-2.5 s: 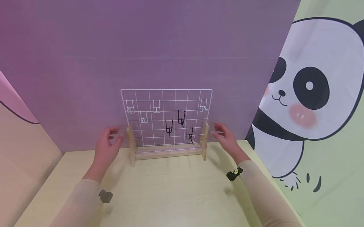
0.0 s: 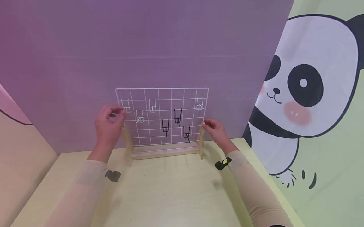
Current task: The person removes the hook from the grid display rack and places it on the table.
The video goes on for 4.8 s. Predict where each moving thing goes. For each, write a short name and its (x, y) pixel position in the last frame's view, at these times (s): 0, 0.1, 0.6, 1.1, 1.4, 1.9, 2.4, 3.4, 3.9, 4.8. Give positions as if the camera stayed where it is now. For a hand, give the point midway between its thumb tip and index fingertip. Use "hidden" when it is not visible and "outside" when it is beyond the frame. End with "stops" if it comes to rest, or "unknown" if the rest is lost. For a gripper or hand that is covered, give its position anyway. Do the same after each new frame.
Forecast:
white wire hook: (126, 108) (126, 108) (128, 107) (126, 103) (124, 105) (120, 112) (121, 121) (131, 133) (135, 138) (139, 149)
left hand: (121, 110) (121, 110) (122, 109) (118, 105) (116, 106) (114, 114) (113, 122) (122, 134) (126, 140) (133, 151)

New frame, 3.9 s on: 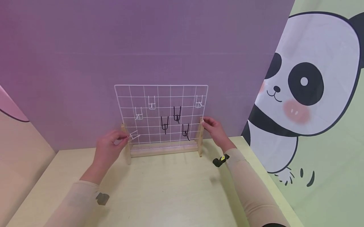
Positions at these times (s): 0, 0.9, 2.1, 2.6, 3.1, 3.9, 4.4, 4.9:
white wire hook: (134, 136) (139, 147) (141, 153) (141, 155) (141, 156) stops
left hand: (125, 137) (132, 149) (133, 156) (132, 158) (135, 160) (135, 162) stops

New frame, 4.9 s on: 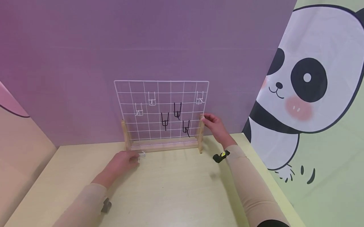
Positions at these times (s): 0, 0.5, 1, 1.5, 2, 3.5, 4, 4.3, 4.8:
left hand: (136, 159) (136, 158) (136, 147) (133, 138) (131, 123) (134, 113) (133, 113) (133, 115) (134, 119)

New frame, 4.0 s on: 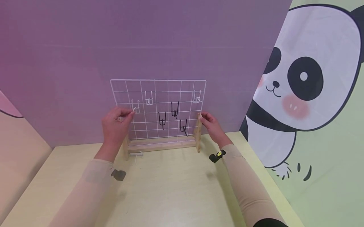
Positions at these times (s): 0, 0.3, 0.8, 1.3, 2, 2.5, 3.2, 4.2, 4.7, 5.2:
white wire hook: (135, 108) (136, 110) (139, 116) (143, 120) (148, 127) (150, 131) (152, 135) (153, 141) (153, 144) (154, 147)
left hand: (130, 113) (129, 114) (131, 118) (134, 122) (139, 128) (141, 131) (142, 135) (144, 142) (145, 145) (145, 148)

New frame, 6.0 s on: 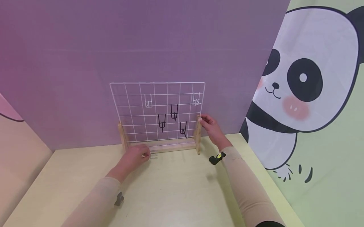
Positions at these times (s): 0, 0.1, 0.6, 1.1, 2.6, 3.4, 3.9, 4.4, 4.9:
left hand: (145, 155) (144, 156) (146, 157) (147, 159) (146, 162) (147, 153) (142, 123) (143, 108) (145, 108)

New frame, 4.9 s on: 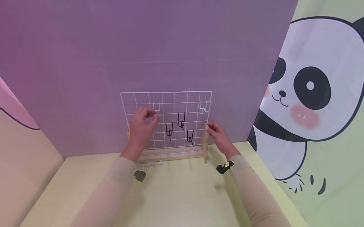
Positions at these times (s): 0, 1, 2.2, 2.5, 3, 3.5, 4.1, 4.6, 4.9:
white wire hook: (156, 110) (156, 108) (152, 123) (151, 127) (152, 135) (153, 140) (156, 143) (161, 145) (164, 146)
left hand: (153, 115) (152, 112) (145, 127) (145, 131) (146, 138) (147, 143) (150, 146) (153, 148) (156, 148)

